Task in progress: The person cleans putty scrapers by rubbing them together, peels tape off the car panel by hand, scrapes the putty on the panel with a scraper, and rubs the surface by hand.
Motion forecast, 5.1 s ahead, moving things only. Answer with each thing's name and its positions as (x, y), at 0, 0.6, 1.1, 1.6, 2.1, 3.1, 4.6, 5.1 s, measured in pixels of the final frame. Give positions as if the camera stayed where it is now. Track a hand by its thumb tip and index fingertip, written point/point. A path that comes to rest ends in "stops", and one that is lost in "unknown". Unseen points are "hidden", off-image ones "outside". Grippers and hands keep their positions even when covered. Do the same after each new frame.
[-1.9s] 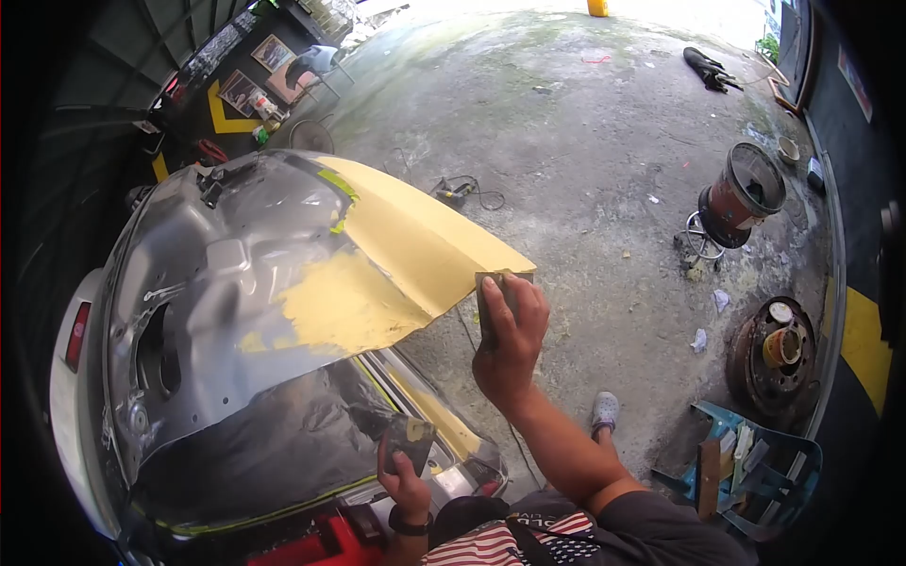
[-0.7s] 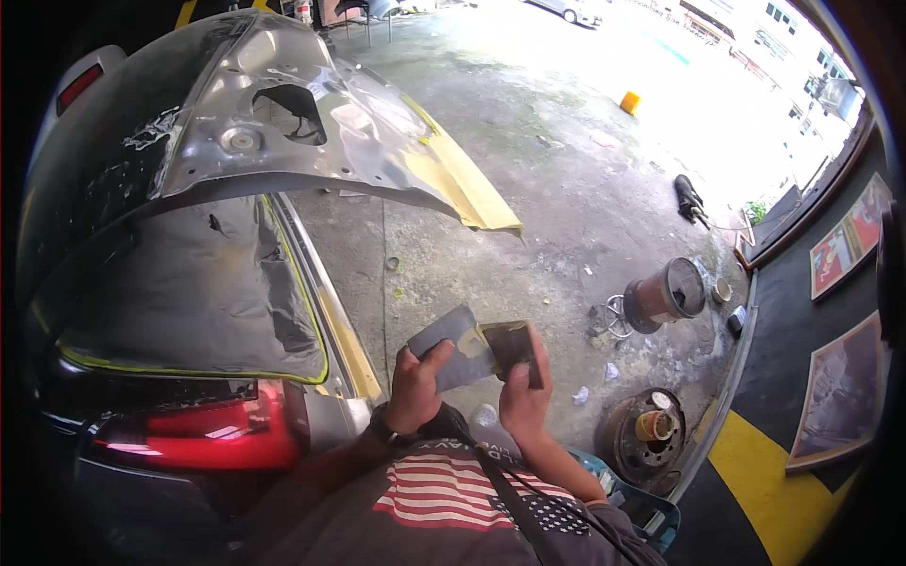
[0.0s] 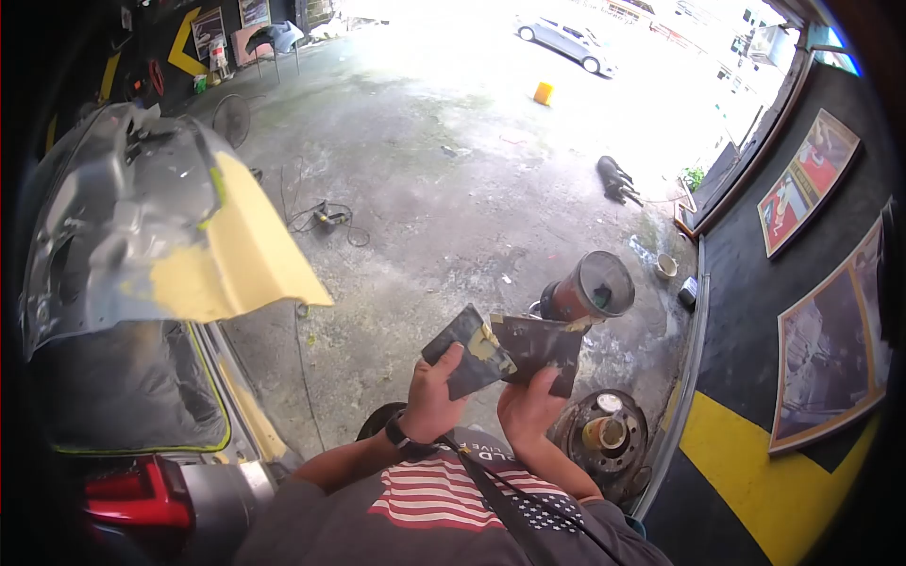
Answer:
smaller metal putty scraper: (470, 351) (541, 228) (472, 119) (410, 114) (412, 119) (378, 94) (404, 58) (417, 66)
larger metal putty scraper: (541, 352) (568, 238) (562, 199) (487, 132) (434, 103) (417, 95) (410, 66) (412, 60)
left hand: (463, 353)/(469, 339) (540, 234)/(544, 226) (459, 111)/(470, 117) (402, 111)/(403, 114) (404, 123)/(401, 121) (372, 96)/(368, 95) (406, 56)/(401, 59) (409, 61)/(415, 67)
right hand: (537, 364)/(549, 335) (564, 242)/(566, 223) (568, 193)/(566, 197) (491, 126)/(488, 129) (436, 96)/(428, 100) (416, 87)/(410, 95) (407, 60)/(404, 65) (413, 54)/(410, 58)

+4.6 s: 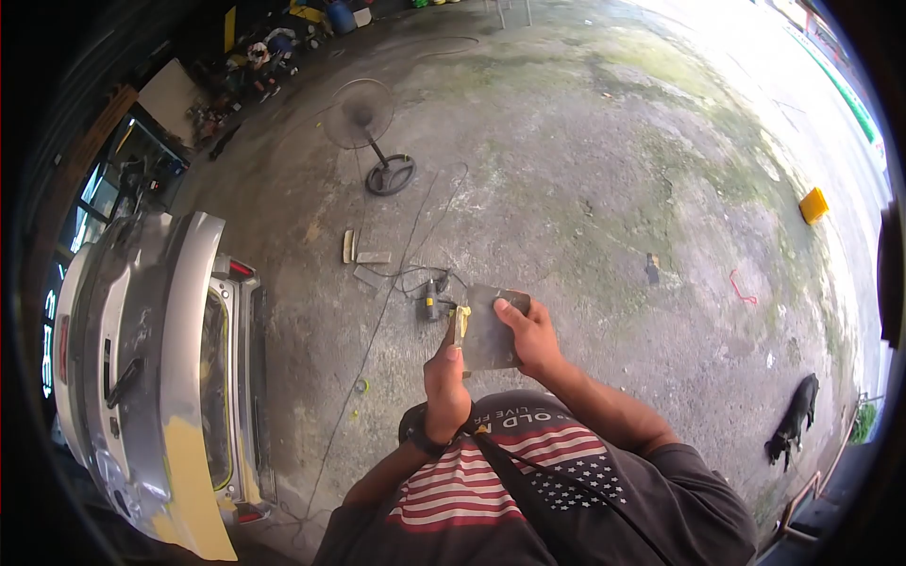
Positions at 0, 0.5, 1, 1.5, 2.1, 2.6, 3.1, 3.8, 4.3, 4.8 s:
smaller metal putty scraper: (454, 334) (501, 357) (511, 310) (526, 287) (584, 305) (458, 356) (534, 324) (548, 342) (547, 304) (468, 346)
larger metal putty scraper: (494, 328) (518, 302) (599, 270) (580, 301) (623, 288) (673, 389) (585, 358) (569, 330) (561, 317) (602, 312)
left hand: (450, 349)/(460, 317) (477, 340)/(510, 338) (495, 310)/(502, 293) (508, 285)/(518, 281) (583, 299)/(570, 313) (447, 346)/(449, 339) (523, 313)/(524, 301) (546, 329)/(545, 325) (536, 300)/(536, 299) (456, 347)/(449, 329)
right hand: (499, 304)/(491, 302) (536, 272)/(528, 274) (619, 279)/(611, 259) (600, 328)/(598, 306) (629, 275)/(623, 277) (671, 389)/(662, 389) (573, 345)/(558, 367) (556, 320)/(547, 321) (581, 332)/(568, 314) (610, 312)/(601, 305)

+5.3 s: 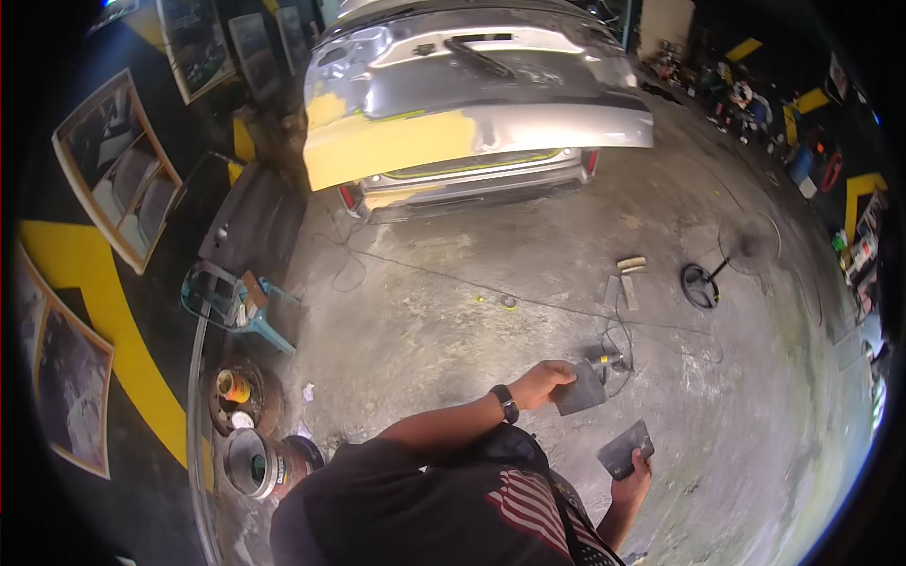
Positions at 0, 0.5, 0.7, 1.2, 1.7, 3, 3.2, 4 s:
smaller metal putty scraper: (579, 388) (456, 302) (416, 273) (386, 236) (403, 216) (321, 220) (311, 250) (284, 269)
larger metal putty scraper: (626, 450) (512, 337) (455, 302) (438, 241) (422, 210) (335, 228) (317, 235) (298, 269)
left hand: (576, 374)/(579, 375) (450, 290)/(459, 297) (411, 266)/(420, 268) (379, 232)/(385, 229) (398, 213)/(394, 215) (303, 225)/(326, 219) (296, 255)/(314, 245) (272, 277)/(289, 260)
right hand: (641, 451)/(638, 435) (521, 334)/(525, 322) (464, 297)/(470, 285) (444, 237)/(445, 230) (420, 205)/(416, 201) (339, 235)/(320, 212) (321, 240)/(305, 222) (304, 272)/(286, 258)

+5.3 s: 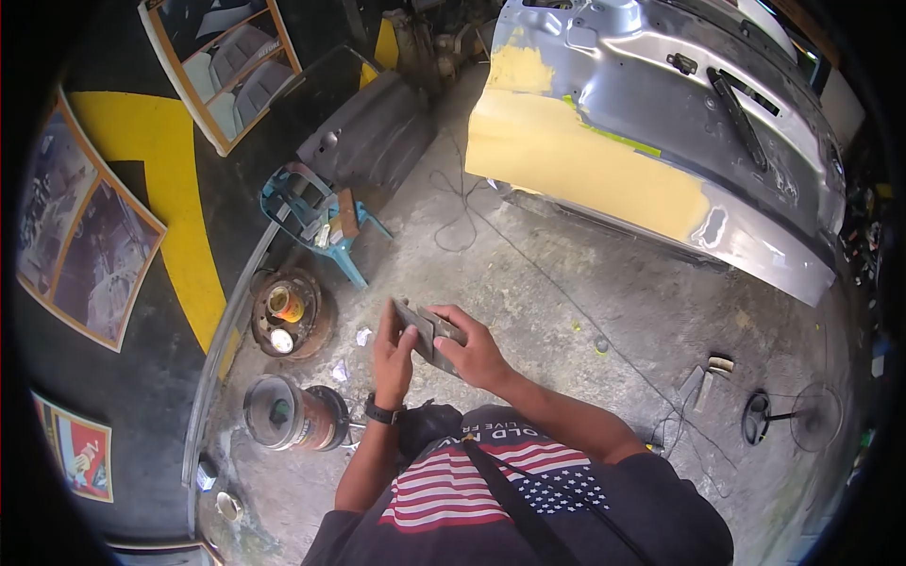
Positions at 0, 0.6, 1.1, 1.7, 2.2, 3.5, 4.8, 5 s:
smaller metal putty scraper: (412, 328) (384, 332) (391, 347) (368, 335) (389, 341) (407, 350) (465, 327) (450, 329)
larger metal putty scraper: (443, 342) (409, 386) (409, 338) (387, 373) (405, 334) (443, 278) (447, 307) (470, 327)
left hand: (416, 328)/(394, 297) (350, 375)/(389, 290) (384, 376)/(401, 303) (344, 381)/(373, 294) (385, 371)/(395, 301) (401, 347)/(398, 327) (454, 348)/(454, 316) (442, 338)/(435, 304)
right hand: (440, 341)/(429, 312) (417, 389)/(390, 368) (416, 344)/(396, 316) (410, 380)/(382, 360) (412, 341)/(396, 313) (447, 272)/(450, 247) (482, 289)/(435, 294) (472, 297)/(437, 295)

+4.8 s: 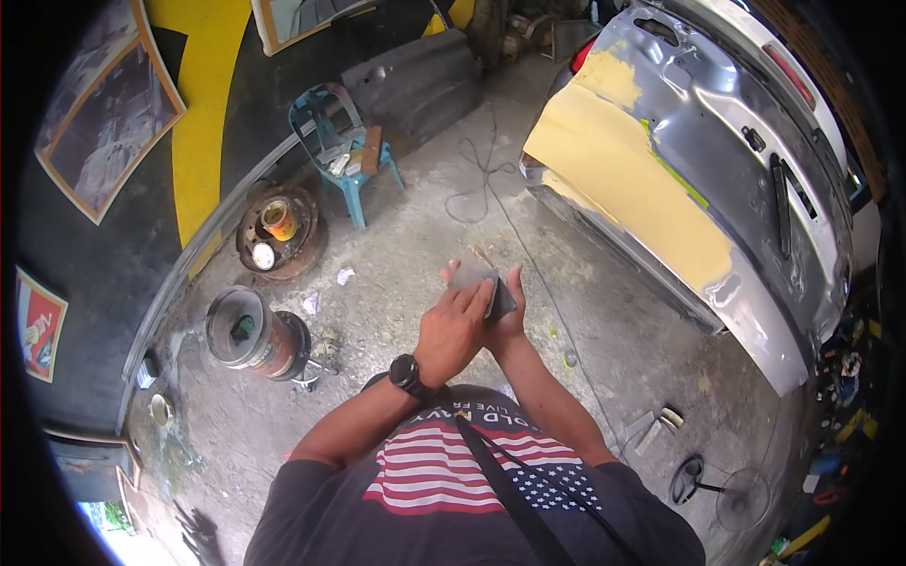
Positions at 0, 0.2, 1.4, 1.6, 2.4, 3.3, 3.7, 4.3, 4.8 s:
smaller metal putty scraper: (495, 299) (480, 296) (377, 296) (378, 297) (388, 307) (419, 236) (421, 227) (417, 202) (413, 205)
larger metal putty scraper: (476, 273) (495, 300) (469, 277) (392, 325) (447, 306) hidden hidden hidden hidden
left hand: (476, 316)/(489, 285) (467, 303)/(475, 266) (392, 294)/(404, 300) (393, 300)/(405, 307) (376, 311)/(384, 306) (415, 235)/(401, 241) (418, 227)/(406, 231) (412, 203)/(404, 206) (408, 205)/(400, 209)
right hand: (518, 267)/(467, 256) (508, 272)/(471, 258) (498, 274)/(507, 263) (421, 335)/(413, 333) (464, 289)/(460, 286) (717, 222)/(724, 211) (711, 210)/(712, 208) stops

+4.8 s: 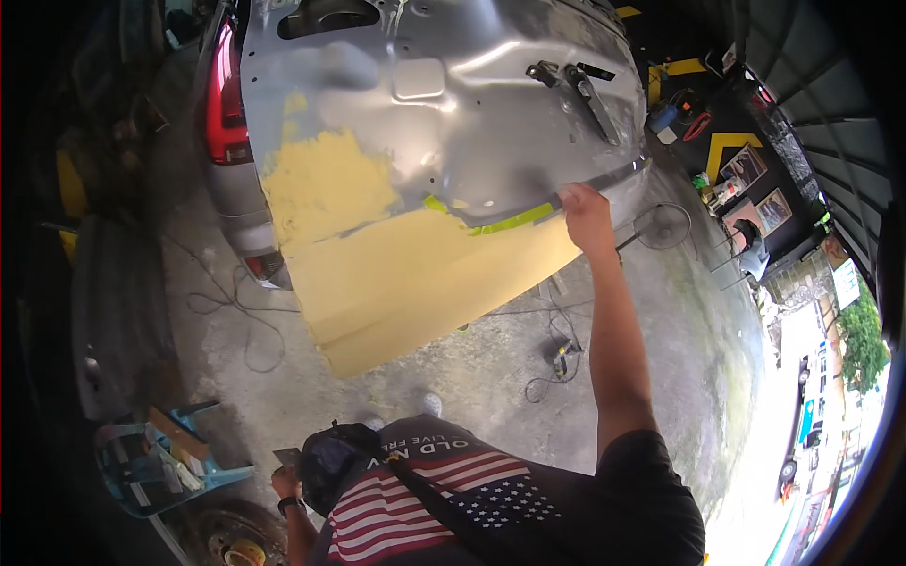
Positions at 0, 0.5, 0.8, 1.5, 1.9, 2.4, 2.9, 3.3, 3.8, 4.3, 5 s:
smaller metal putty scraper: (289, 458) (290, 455) (290, 468) (289, 472) (289, 467) (291, 470) (290, 471) (288, 470) (289, 468) (290, 469) (318, 441)
green masking tape strip: (504, 224) (505, 223) (505, 223) (503, 225) (502, 232) (497, 222) (488, 199) (490, 172) (489, 135) (664, 203) (602, 403)
left hand: (289, 465)/(290, 473) (290, 460)/(290, 470) (294, 473)/(295, 483) (295, 477)/(296, 488) (294, 474)/(294, 484) (295, 475)/(296, 486) (297, 477)/(295, 487) (291, 473)/(293, 485) (294, 472)/(296, 483) (296, 477)/(297, 484) (316, 454)/(313, 449)
right hand: (561, 199)/(559, 197) (560, 209)/(560, 208) (567, 201)/(568, 200) (564, 232)/(573, 235) (570, 229)/(582, 232) (568, 180)/(583, 193) (566, 142)/(580, 159) (570, 114)/(588, 133) (595, 67)/(612, 91) (737, 163)/(740, 189) (621, 410)/(626, 413)

